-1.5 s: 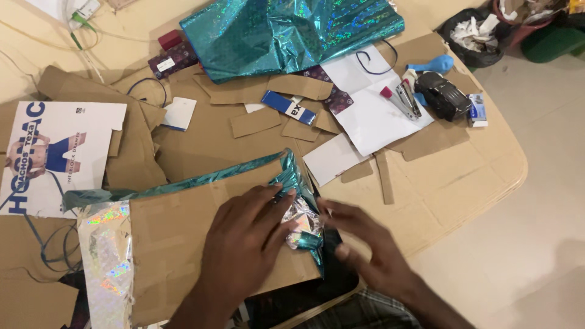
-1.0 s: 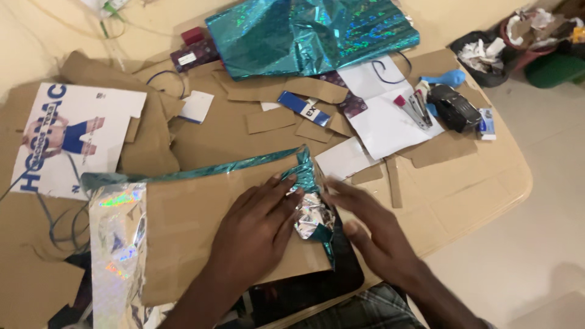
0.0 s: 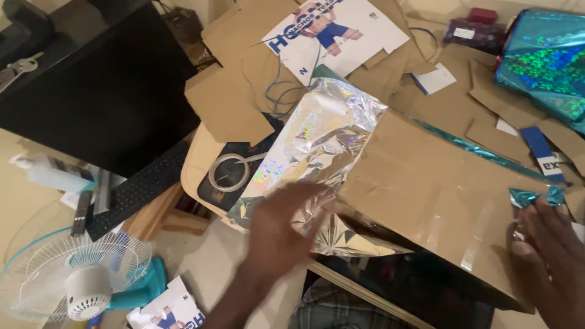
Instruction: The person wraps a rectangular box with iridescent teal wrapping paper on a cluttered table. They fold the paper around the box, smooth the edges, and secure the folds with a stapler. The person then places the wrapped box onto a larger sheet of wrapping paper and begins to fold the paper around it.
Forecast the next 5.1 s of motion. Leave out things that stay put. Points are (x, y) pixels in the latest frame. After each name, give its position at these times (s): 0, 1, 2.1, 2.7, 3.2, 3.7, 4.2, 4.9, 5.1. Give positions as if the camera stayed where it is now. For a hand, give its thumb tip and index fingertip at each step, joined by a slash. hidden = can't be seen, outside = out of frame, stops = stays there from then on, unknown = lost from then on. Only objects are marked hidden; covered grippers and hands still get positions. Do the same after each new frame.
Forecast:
teal and silver foil wrapping sheet: (306, 160) (315, 146) (350, 122) (330, 135) (327, 143) (333, 140) (326, 146) stops
metal stapler with pink tips: outside outside outside outside (556, 224) (562, 227) (544, 228) outside (559, 283)
left hand: (326, 209)/(325, 188) (325, 188)/(326, 158) (516, 245)/(521, 224) (493, 223)/(511, 218) (499, 240)/(507, 220) (507, 240)/(530, 209) (510, 248)/(518, 212) (520, 266)/(501, 258) (505, 260)/(486, 254)
right hand: (524, 242)/(532, 216) (527, 251)/(576, 204) outside outside (543, 242)/(547, 216) (555, 246)/(537, 215) (555, 253)/(533, 226) (573, 295)/outside (551, 311)/(556, 278)

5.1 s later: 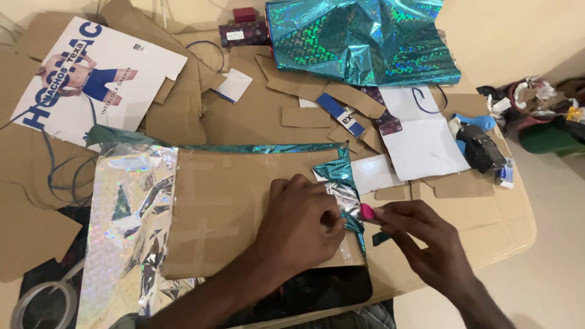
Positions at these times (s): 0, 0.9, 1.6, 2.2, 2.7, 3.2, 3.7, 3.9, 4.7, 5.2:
brown cardboard box: (263, 213) (263, 213) (263, 213) (263, 213) (263, 213) (263, 213) (263, 213) (263, 213) (263, 213) (271, 192)
teal and silver foil wrapping sheet: (128, 224) (130, 224) (130, 225) (131, 220) (105, 279) (105, 279) (105, 279) (107, 281) (194, 304) (212, 314)
metal stapler with pink tips: (379, 217) (370, 220) (371, 219) (362, 192) (382, 187) (406, 208) (385, 224) stops
left hand: (340, 225)/(328, 228) (348, 284)/(344, 217) (338, 277)/(346, 213) (337, 277)/(337, 193) (341, 281)/(346, 172) outside (108, 287)/(127, 289) (110, 214)/(65, 193) (113, 163)/(146, 169) (199, 190)/(215, 194)
right hand: (390, 234)/(379, 211) (380, 233)/(361, 217) (390, 236)/(364, 218) (377, 212)/(355, 194) (394, 207)/(384, 185) (409, 189)/(411, 167) (349, 297)/(323, 247) (313, 302)/(274, 232) (385, 232)/(404, 217) (317, 240)/(313, 204)

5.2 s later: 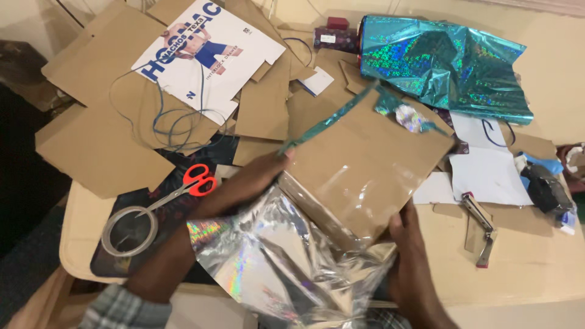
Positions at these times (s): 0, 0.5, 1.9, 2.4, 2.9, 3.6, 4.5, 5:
brown cardboard box: (366, 164) (352, 151) (345, 155) (349, 156) (352, 155) (360, 164) stops
teal and silver foil wrapping sheet: (283, 260) (437, 232) (452, 181) (454, 157) (455, 156) (438, 163) (444, 170) (434, 173)
left hand: (292, 152)/(292, 164) (411, 277)/(343, 204) (414, 248)/(413, 215) (417, 242)/(423, 196) (428, 183)/(434, 124) (431, 155)/(425, 133) (414, 170)/(394, 156) (399, 164)/(388, 159)
right hand: (399, 217)/(391, 190) (415, 133)/(397, 106) (478, 228)/(469, 217) (456, 180)/(451, 170) (426, 163)/(430, 154) (423, 225)/(394, 194) (446, 241)/(409, 189) (440, 220)/(400, 182)

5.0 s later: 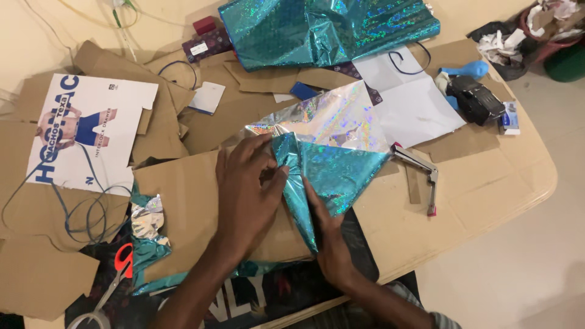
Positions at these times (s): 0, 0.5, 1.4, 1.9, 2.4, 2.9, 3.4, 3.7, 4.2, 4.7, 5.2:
teal and silver foil wrapping sheet: (329, 160) (322, 157) (325, 163) (319, 180) (322, 182) (323, 190) (328, 184) (327, 183) (322, 190) (331, 186) (324, 208)
left hand: (285, 172)/(274, 171) (286, 175)/(275, 170) (294, 176)/(293, 154) (300, 175)/(294, 155) (298, 177)/(290, 155) (297, 177)/(299, 136) (288, 184)/(298, 173) (288, 184)/(295, 174) (289, 184)/(296, 173) (289, 182)/(296, 171) (289, 178)/(303, 164)
right hand: (339, 216)/(305, 182) (329, 163)/(298, 146) (294, 127)/(293, 87) (317, 144)/(315, 143) (327, 167)/(309, 147) (315, 207)/(323, 201) (337, 207)/(325, 191) (345, 190)/(338, 178) (342, 175)/(355, 167) (375, 161)/(367, 149) (345, 192)/(329, 209)

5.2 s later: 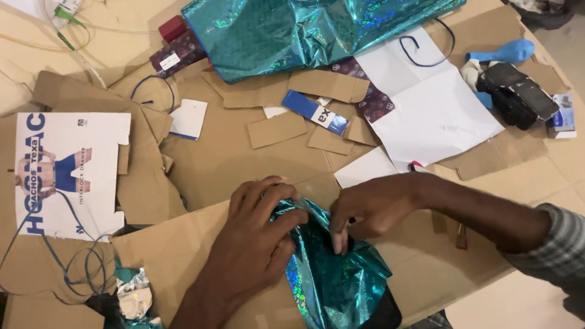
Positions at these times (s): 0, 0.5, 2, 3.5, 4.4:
brown cardboard box: (203, 270) (203, 270) (203, 270) (203, 303) (195, 320)
teal and silver foil wrapping sheet: (334, 265) (340, 269) (338, 248) (337, 242) (342, 234)
left hand: (286, 238)/(302, 219) (287, 243)/(307, 207) (282, 240)/(313, 206) (294, 263)/(302, 249) (299, 257)/(315, 229)
right hand: (357, 234)/(342, 253) (343, 221)/(320, 225) (384, 241)/(372, 234) (384, 221)/(376, 203) (332, 253)/(318, 224)

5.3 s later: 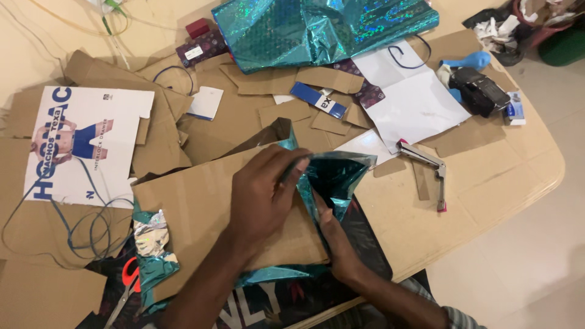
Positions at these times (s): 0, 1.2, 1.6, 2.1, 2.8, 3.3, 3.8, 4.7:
teal and silver foil wrapping sheet: (333, 181) (328, 186) (315, 199) (300, 203) (293, 196) (300, 195) (293, 206) (292, 207)
left hand: (305, 164)/(307, 153) (305, 174)/(304, 164) (275, 184)/(286, 170) (265, 178)/(276, 163) (255, 185)/(258, 181) (295, 223)/(299, 203) (265, 202)/(259, 188) (263, 140)/(262, 140)
right hand: (329, 210)/(309, 188) (262, 274)/(275, 214) (359, 219)/(338, 204) (327, 193)/(317, 185) (303, 219)/(320, 172) (325, 176)/(312, 170) (292, 220)/(287, 188) (297, 211)/(289, 197)

